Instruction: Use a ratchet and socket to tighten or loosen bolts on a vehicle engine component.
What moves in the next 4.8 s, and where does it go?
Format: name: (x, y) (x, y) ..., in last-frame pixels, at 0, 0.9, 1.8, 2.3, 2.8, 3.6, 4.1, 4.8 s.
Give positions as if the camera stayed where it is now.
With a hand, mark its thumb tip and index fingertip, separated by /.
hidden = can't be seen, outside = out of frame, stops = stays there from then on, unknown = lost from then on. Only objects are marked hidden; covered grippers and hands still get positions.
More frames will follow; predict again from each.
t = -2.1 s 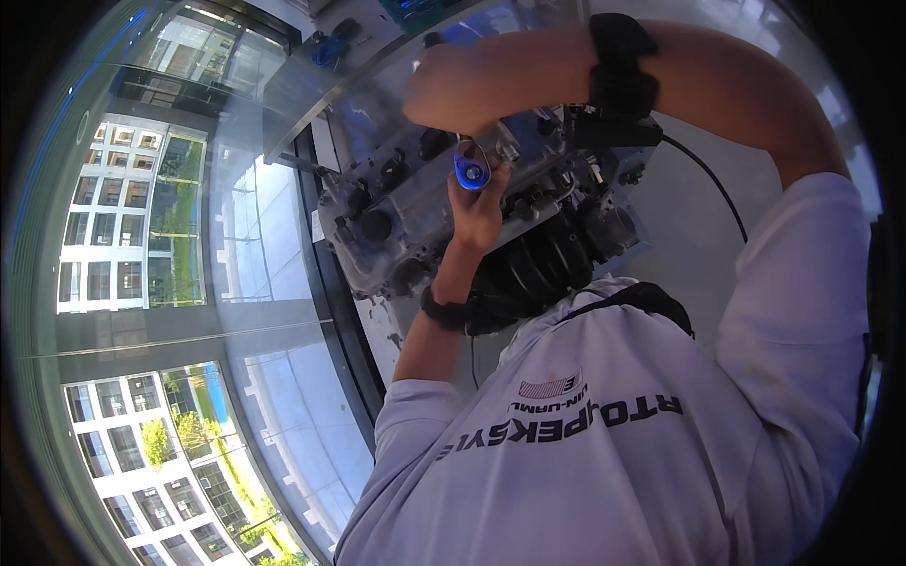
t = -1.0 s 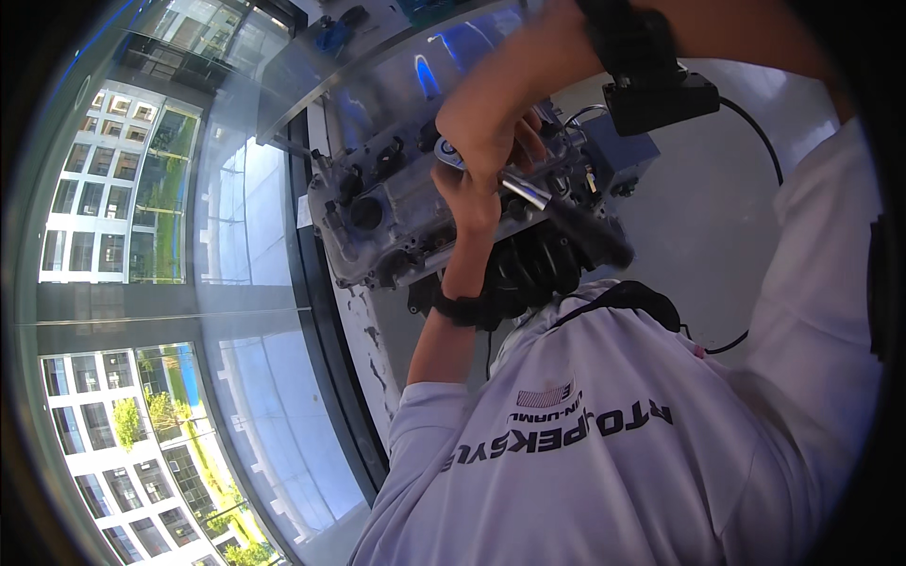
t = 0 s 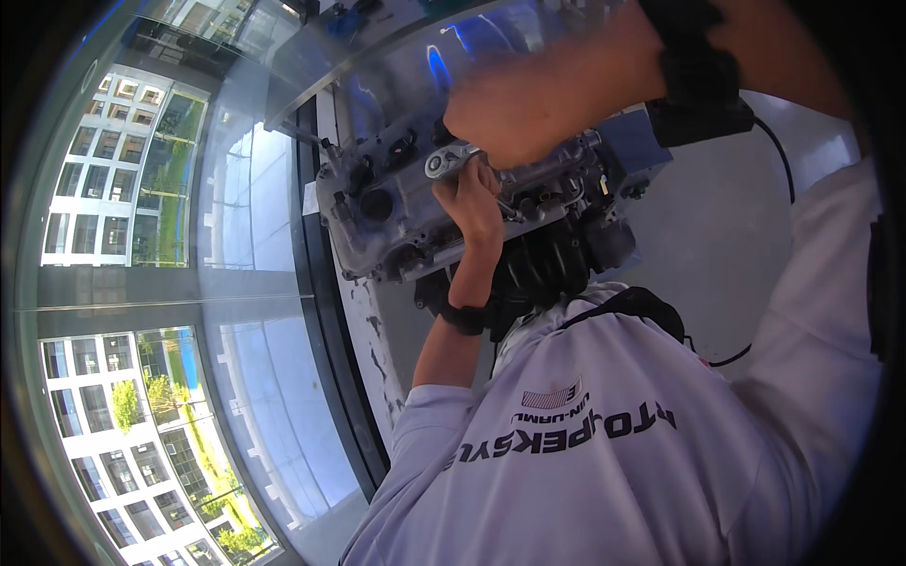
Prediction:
ratchet wrench with extension and socket: (462, 154) (483, 137) (491, 98) (508, 117) (462, 85) (484, 107) (514, 163) (520, 133)
left hand: (473, 152)/(482, 159) (477, 137)/(486, 153) (533, 127)/(533, 153) (534, 125)/(523, 128) (537, 139)/(542, 149) (513, 136)/(520, 137) (449, 150)/(459, 170) (464, 149)/(468, 152)
right hand: (511, 151)/(527, 132) (512, 134)/(518, 147) (536, 140)/(517, 128) (503, 144)/(509, 117) (482, 109)/(455, 122) (495, 70)/(465, 75) (606, 162)/(585, 125) (595, 71)/(577, 73)

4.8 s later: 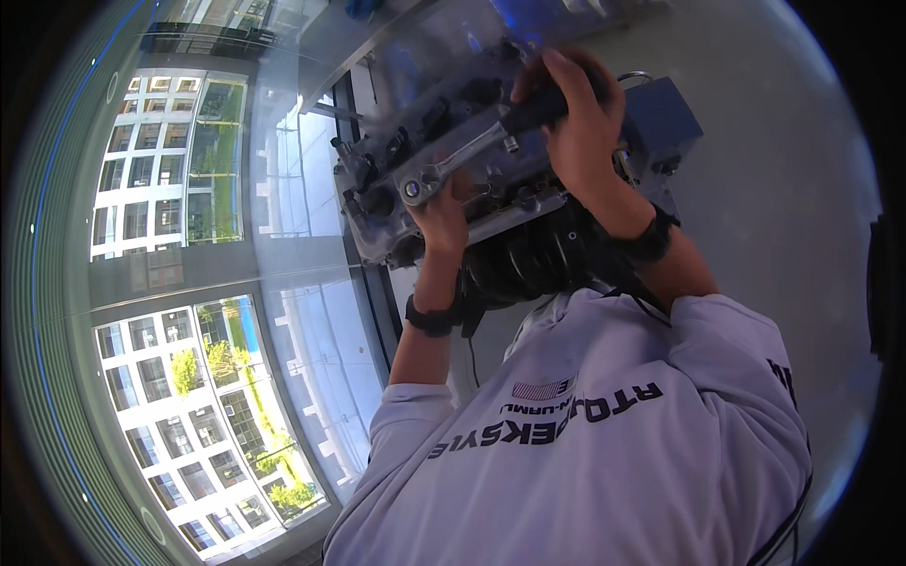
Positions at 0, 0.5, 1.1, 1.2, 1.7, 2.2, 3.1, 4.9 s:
ratchet wrench with extension and socket: (481, 143) (439, 205) (435, 235) (485, 204) (492, 137) (523, 195) (527, 168) (532, 146)
left hand: (441, 156)/(445, 160) (437, 143)/(440, 163) (418, 153)/(428, 149) (432, 154)/(435, 149) (452, 133)/(469, 137) (469, 130)/(480, 136) (466, 127)/(480, 135) (482, 135)/(487, 133)
right hand: (545, 66)/(525, 73) (488, 281)/(485, 265) (475, 270)/(467, 268) (489, 186)/(486, 182) (508, 137)/(501, 108) (498, 184)/(498, 169) (467, 138)/(469, 116) (484, 139)/(476, 132)

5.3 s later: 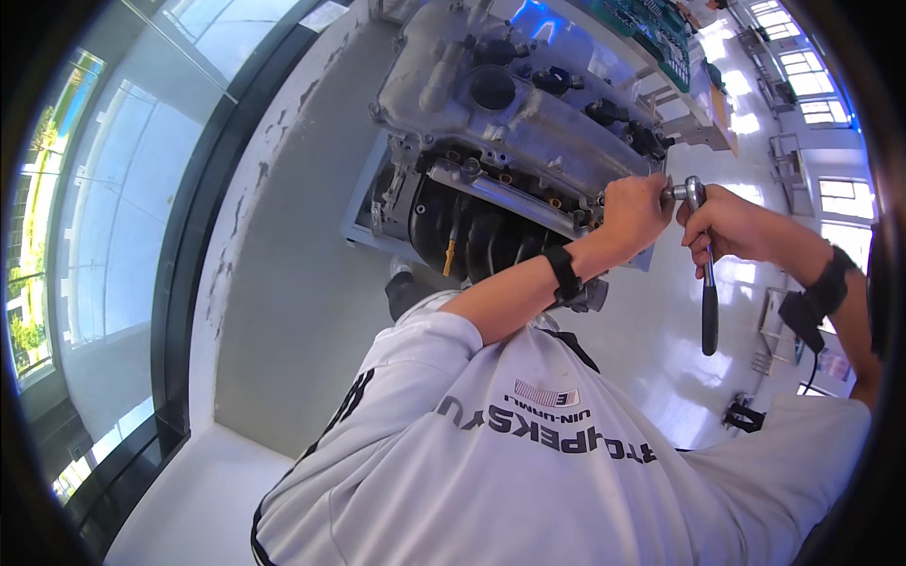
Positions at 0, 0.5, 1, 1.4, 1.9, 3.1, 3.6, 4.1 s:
ratchet wrench with extension and socket: (702, 241) (705, 239) (685, 216) (699, 220) (688, 205) (531, 217) (571, 176) (566, 142)
left hand: (669, 193)/(659, 198) (669, 199)/(665, 197) (662, 211)/(657, 213) (669, 226)/(667, 228) (667, 208)/(662, 211) (398, 127)/(396, 118) (386, 116)/(390, 111) (483, 73)/(511, 68)
right hand: (689, 198)/(687, 186) (703, 211)/(697, 194) (696, 215)/(688, 208) (701, 209)/(687, 182) (688, 195)/(691, 181) (526, 230)/(569, 220) (581, 193)/(614, 195) (570, 141)/(616, 169)

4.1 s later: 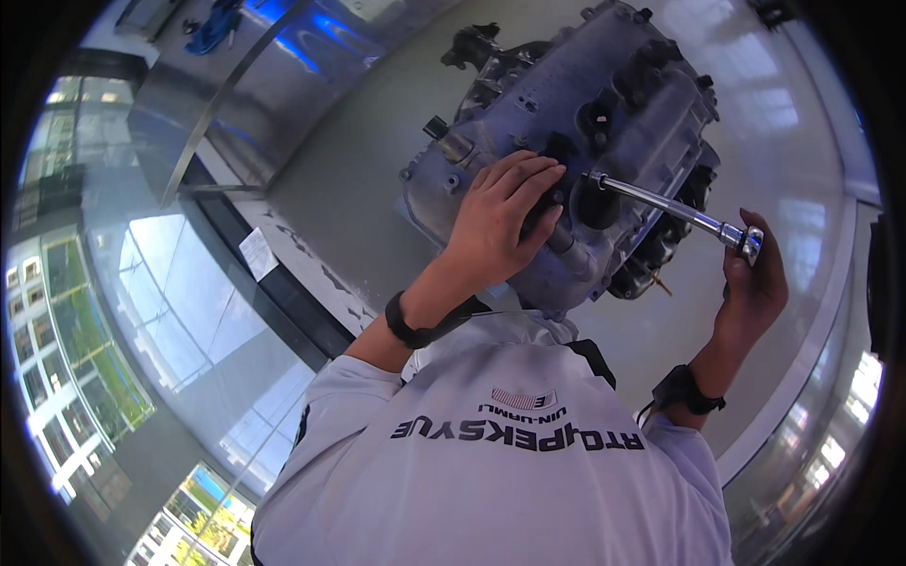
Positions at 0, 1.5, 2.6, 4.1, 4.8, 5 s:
ratchet wrench with extension and socket: (708, 224) (695, 198) (614, 185) (710, 270) (710, 302) (695, 252)
left hand: (552, 206)/(563, 174) (666, 223)/(664, 171) (616, 203)/(614, 189) (667, 269)/(662, 252) (658, 271)/(655, 259) (659, 269)/(651, 259)
right hand: (729, 246)/(747, 209) (673, 242)/(695, 160) (655, 205)/(625, 159) (719, 240)/(713, 216) (707, 287)/(710, 247) (699, 207)/(695, 205)

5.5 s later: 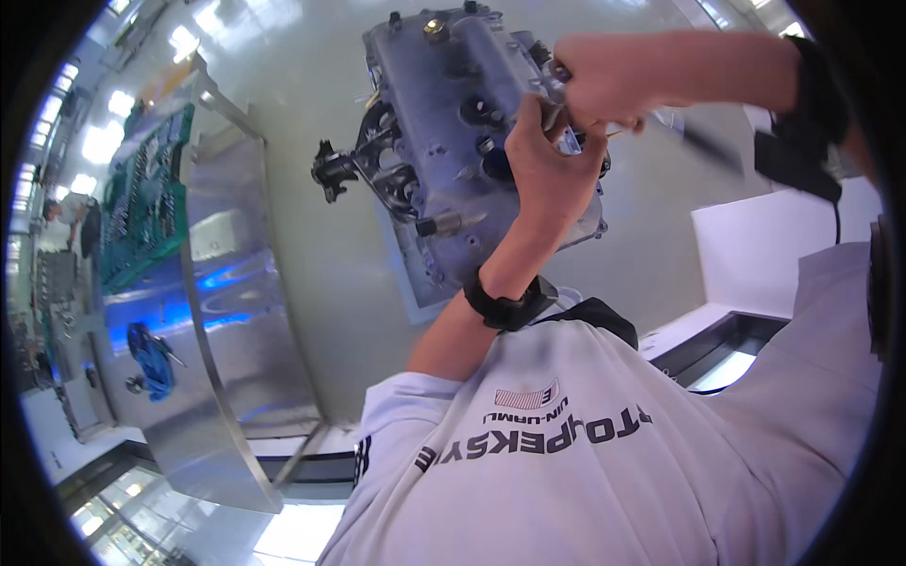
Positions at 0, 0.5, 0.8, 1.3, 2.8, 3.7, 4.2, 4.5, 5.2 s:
ratchet wrench with extension and socket: (644, 116) (491, 115) (519, 132) (525, 109) (513, 103) (557, 97) (539, 115) (556, 127) (566, 91)
left hand: (592, 119)/(581, 122) (517, 100)/(519, 126) (528, 107)/(530, 119) (489, 128)/(480, 120) (551, 137)/(549, 129) (576, 138)/(571, 155) (560, 132)/(561, 144) (549, 125)/(552, 139) (554, 110)/(555, 131)
right hand: (578, 133)/(582, 106) (622, 143)/(616, 116) (635, 134)/(628, 109) (601, 105)/(594, 83) (546, 71)/(535, 64) (630, 113)/(631, 104) (569, 69)/(563, 49) (618, 128)/(613, 112) (581, 120)/(575, 103)

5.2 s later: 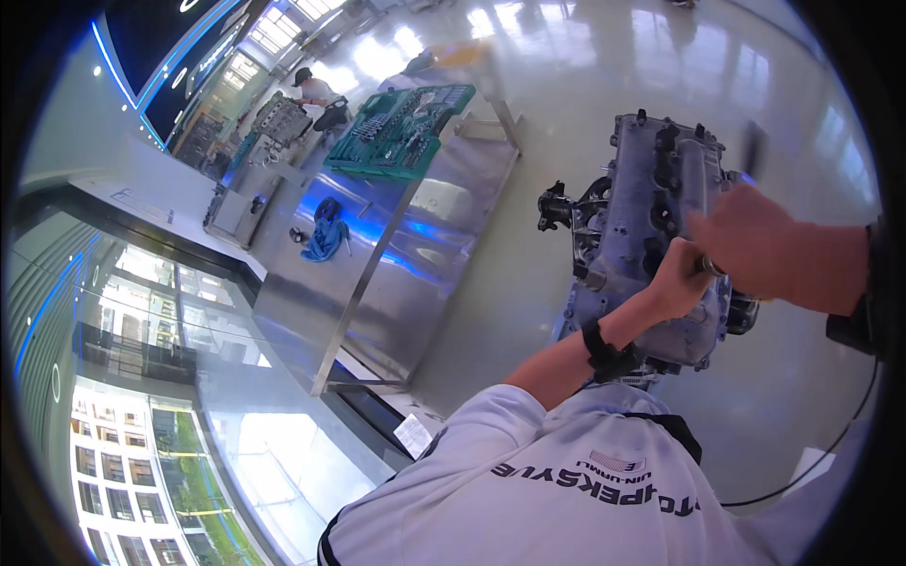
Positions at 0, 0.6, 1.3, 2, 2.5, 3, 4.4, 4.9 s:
ratchet wrench with extension and socket: (725, 226) (769, 305) (754, 169) (756, 288) (759, 300) (743, 301) (764, 272) (782, 283)
left hand: (713, 239)/(708, 257) (725, 242)/(718, 256) (750, 268)/(743, 283) (744, 256)/(732, 276) (752, 276)/(736, 282) (742, 271)/(732, 273) (749, 291)/(737, 295) (753, 310)/(746, 289)
right hand: (722, 253)/(723, 236) (746, 249)/(741, 237) (762, 252)/(757, 247) (749, 262)/(750, 257) (759, 291)/(759, 281) (752, 280)/(738, 264) (761, 277)/(739, 258) (766, 312)/(756, 276)

